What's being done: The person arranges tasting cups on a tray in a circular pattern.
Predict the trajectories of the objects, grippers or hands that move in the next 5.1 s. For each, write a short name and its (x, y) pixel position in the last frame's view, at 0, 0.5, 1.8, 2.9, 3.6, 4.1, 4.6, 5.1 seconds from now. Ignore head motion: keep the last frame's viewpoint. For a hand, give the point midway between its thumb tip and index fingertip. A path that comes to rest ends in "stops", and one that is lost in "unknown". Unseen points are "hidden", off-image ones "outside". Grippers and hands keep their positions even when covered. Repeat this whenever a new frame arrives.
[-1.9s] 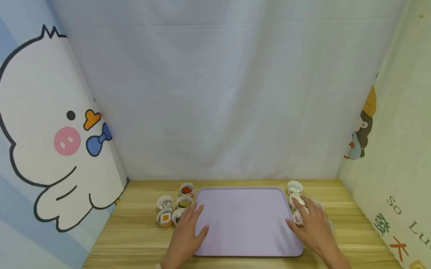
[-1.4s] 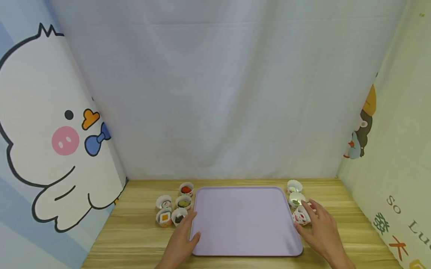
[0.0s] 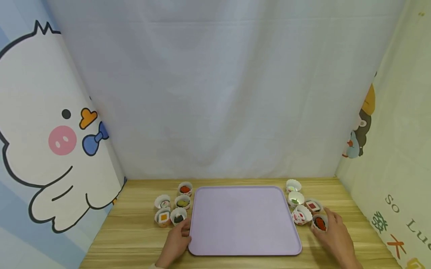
paper cup with orange-red roe sushi: (320, 223) (320, 224) (320, 223) (320, 217) (310, 204) (296, 198) (278, 191) (262, 188)
right hand: (310, 212) (310, 214) (310, 216) (311, 210) (300, 199) (288, 193) (271, 186) (256, 183)

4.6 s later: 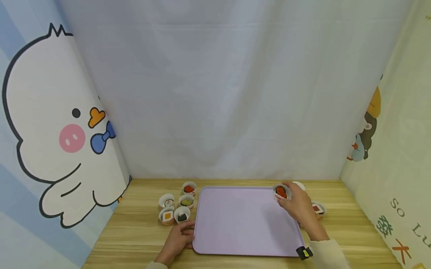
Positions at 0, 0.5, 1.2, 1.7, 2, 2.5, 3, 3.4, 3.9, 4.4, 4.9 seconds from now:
paper cup with orange-red roe sushi: (281, 193) (265, 189) (255, 191) (249, 190) (247, 190) (245, 190) stops
right hand: (274, 188) (259, 184) (250, 187) (244, 186) (242, 186) (240, 186) (240, 186) (241, 187) (244, 182) (252, 182) (265, 185)

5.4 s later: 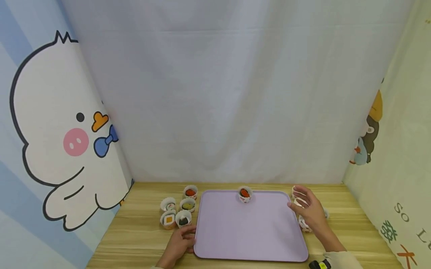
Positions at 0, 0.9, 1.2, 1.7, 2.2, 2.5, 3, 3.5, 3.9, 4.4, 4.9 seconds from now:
pinkish paper cup with red-centered square sushi: (319, 214) (319, 214) (319, 214) (319, 214) (320, 213) (319, 213) (322, 213) (330, 212) (330, 208) (321, 201) (300, 196)
right hand: (285, 191) (317, 197) (320, 202) (316, 208) (311, 209) (310, 208) (310, 206) (319, 206) (320, 202) (310, 194) (290, 190)

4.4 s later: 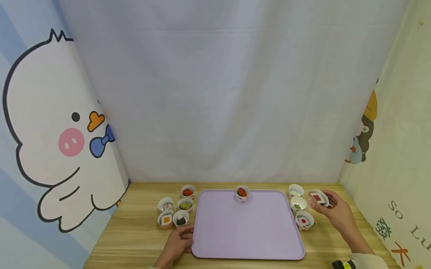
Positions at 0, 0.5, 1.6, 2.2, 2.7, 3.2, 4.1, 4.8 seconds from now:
pinkish paper cup with red-centered square sushi: (318, 200) (297, 194) (267, 195) (259, 197) (257, 198) stops
right hand: (307, 193) (287, 189) (260, 191) (253, 193) (251, 194) (250, 195) (252, 190) (257, 187)

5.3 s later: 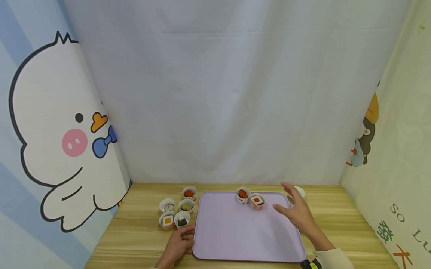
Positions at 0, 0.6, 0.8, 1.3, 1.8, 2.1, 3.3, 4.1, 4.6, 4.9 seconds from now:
white patterned cup with red-centered sushi: (305, 223) (305, 223) (305, 223) (305, 223) (305, 223) (305, 223) (306, 222) (315, 219) (318, 213) (314, 208)
right hand: (271, 190) (291, 196) (296, 199) (303, 209) (302, 215) (301, 217) (296, 218) (306, 214) (308, 208) (303, 203)

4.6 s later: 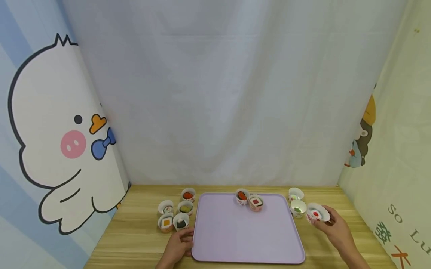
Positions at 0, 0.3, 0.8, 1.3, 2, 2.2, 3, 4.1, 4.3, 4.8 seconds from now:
white patterned cup with red-centered sushi: (317, 214) (312, 209) (296, 206) (282, 209) (269, 210) (267, 212) (263, 214) stops
right hand: (307, 209) (302, 204) (286, 201) (274, 203) (263, 207) (260, 208) (257, 211) (259, 205) (260, 203) (264, 196)

